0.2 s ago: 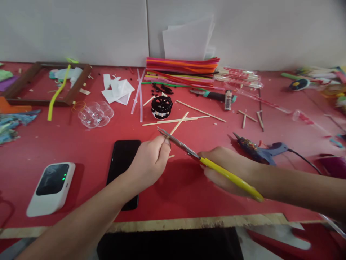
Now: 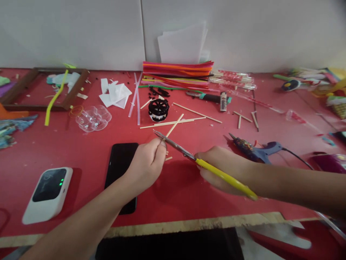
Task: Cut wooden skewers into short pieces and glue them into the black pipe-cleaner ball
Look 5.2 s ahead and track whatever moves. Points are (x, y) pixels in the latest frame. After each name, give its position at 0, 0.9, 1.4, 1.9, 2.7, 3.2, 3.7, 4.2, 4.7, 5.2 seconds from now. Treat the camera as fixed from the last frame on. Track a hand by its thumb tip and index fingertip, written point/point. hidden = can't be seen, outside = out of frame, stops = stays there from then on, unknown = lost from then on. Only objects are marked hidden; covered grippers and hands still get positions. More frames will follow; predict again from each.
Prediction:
scissors with yellow and red handles: (200, 162) (195, 160) (197, 161) (211, 159) (212, 184) stops
wooden skewer: (173, 127) (171, 124) (170, 122) (174, 121) (173, 144) (173, 150) (174, 149) (175, 148) (181, 142) (180, 133)
short wooden skewer piece: hidden hidden hidden hidden hidden hidden hidden hidden (162, 132) (164, 143)
left hand: (163, 143)/(159, 158) (160, 138)/(160, 150) (156, 138)/(155, 152) (159, 137)/(162, 148) (159, 151)/(162, 152) (165, 156)/(163, 161) (163, 155)/(164, 160) (169, 154)/(169, 161) (164, 133)/(166, 135) (160, 146)/(164, 142)
right hand: (202, 167)/(205, 174) (199, 166)/(198, 174) (193, 172)/(202, 178) (211, 166)/(226, 173) (179, 146)/(173, 143) (182, 154)/(175, 154) (183, 148)/(175, 151) (182, 146)/(175, 154) (181, 141)/(196, 156) (183, 138)/(173, 133)

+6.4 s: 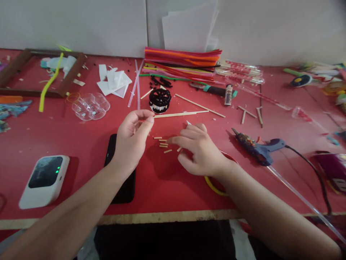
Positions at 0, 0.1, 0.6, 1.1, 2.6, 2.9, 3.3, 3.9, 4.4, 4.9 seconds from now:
wooden skewer: (180, 149) (179, 149) (200, 121) (187, 132) (186, 130) (180, 140) (176, 130) (177, 127) stops
left hand: (152, 119)/(152, 116) (151, 117)/(152, 117) (146, 115)/(143, 110) (198, 138)/(189, 130) (170, 126)/(173, 125) (178, 139)/(175, 140) (183, 146)/(178, 147) (181, 144)/(168, 134) (180, 148)/(173, 135) (180, 148)/(171, 133)
right hand: (183, 152)/(170, 145) (182, 152)/(171, 147) (203, 128)/(193, 121) (191, 136)/(185, 142) (200, 126)/(191, 128) (196, 132)/(183, 136) (189, 143)/(172, 134) (177, 152)/(169, 141) (177, 149)/(168, 143) (177, 148)/(169, 144)

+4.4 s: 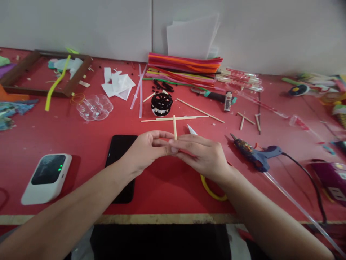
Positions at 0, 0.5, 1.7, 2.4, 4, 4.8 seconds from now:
scissors with yellow and red handles: (208, 181) (208, 181) (242, 170) (235, 184) (220, 175) (219, 167)
wooden skewer: (175, 130) (176, 129) (175, 129) (183, 144) (180, 142) (183, 134)
left hand: (180, 151)/(173, 138) (179, 151)/(171, 136) (178, 146)/(159, 136) (181, 163)/(169, 146) (180, 159)/(171, 141) (174, 147)/(167, 136)
right hand: (177, 152)/(168, 146) (177, 151)/(169, 147) (240, 188)/(225, 178) (232, 192)/(231, 187) (220, 178)/(231, 189) (217, 174)/(223, 179)

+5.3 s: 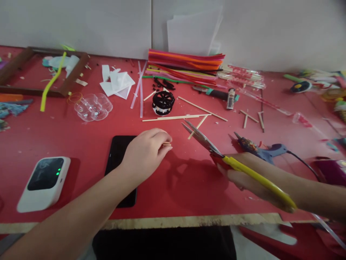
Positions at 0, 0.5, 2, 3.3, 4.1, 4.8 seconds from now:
scissors with yellow and red handles: (227, 160) (206, 166) (194, 168) (194, 156) (195, 162) (196, 158)
wooden skewer: (196, 129) (180, 123) (186, 123) (187, 126) (191, 131) (191, 124)
left hand: (170, 145)/(169, 144) (168, 141)/(168, 146) (169, 132)/(160, 153) (165, 139)/(170, 145) (167, 141)/(165, 157) (170, 138)/(170, 150)
right hand: (228, 172)/(233, 179) (203, 175)/(212, 178) (193, 172)/(201, 172) (197, 157)/(197, 153) (194, 162)/(197, 161) (194, 161)/(202, 162)

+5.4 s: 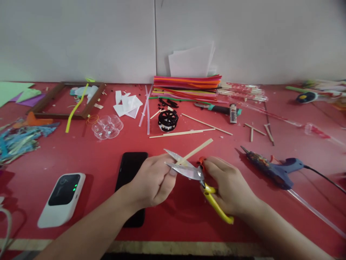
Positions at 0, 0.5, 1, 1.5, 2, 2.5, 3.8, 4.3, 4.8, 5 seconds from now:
scissors with yellow and red handles: (203, 181) (205, 182) (209, 187) (224, 176) (225, 169) stops
wooden skewer: (195, 151) (201, 153) (193, 144) (182, 138) (184, 159) (187, 169) (184, 159) (183, 161) stops
left hand: (175, 168)/(176, 180) (178, 168)/(181, 178) (174, 158)/(175, 168) (173, 150)/(172, 163) (181, 164)/(182, 169) (185, 163)/(188, 162) (174, 164)/(176, 168) (169, 166)/(174, 170) (167, 171)/(175, 171) (170, 168)/(176, 171)
right hand: (201, 181)/(201, 176) (204, 182)/(208, 181) (207, 196)/(215, 198) (224, 184)/(234, 190) (195, 163)/(183, 161) (184, 175)/(186, 175) (189, 160)/(184, 159) (186, 162)/(186, 168) (191, 165)/(184, 172) (192, 164)/(189, 173)

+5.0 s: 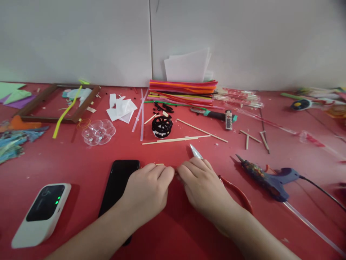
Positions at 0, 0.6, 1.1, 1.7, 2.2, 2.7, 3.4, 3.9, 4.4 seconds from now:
wooden skewer: (176, 171) (175, 171) (176, 175) (176, 179) (159, 163) (156, 156) (156, 158) (155, 158) (162, 160)
short wooden skewer piece: hidden hidden hidden hidden (175, 175) (165, 172) (164, 172) (164, 175) (164, 175)
left hand: (162, 178)/(168, 181) (162, 180)/(169, 183) (164, 179)/(169, 183) (172, 181)/(169, 192) (158, 156)/(167, 158) (157, 150)/(154, 141) (157, 149)/(152, 142) (158, 151)/(153, 145) (161, 152)/(155, 149)
right hand: (185, 173)/(182, 183) (186, 180)/(180, 185) (186, 173)/(178, 180) (186, 178)/(175, 180) (180, 173)/(175, 172) (176, 172)/(169, 174) (177, 175)/(165, 175) (209, 158)/(202, 155) (245, 122)/(243, 116)

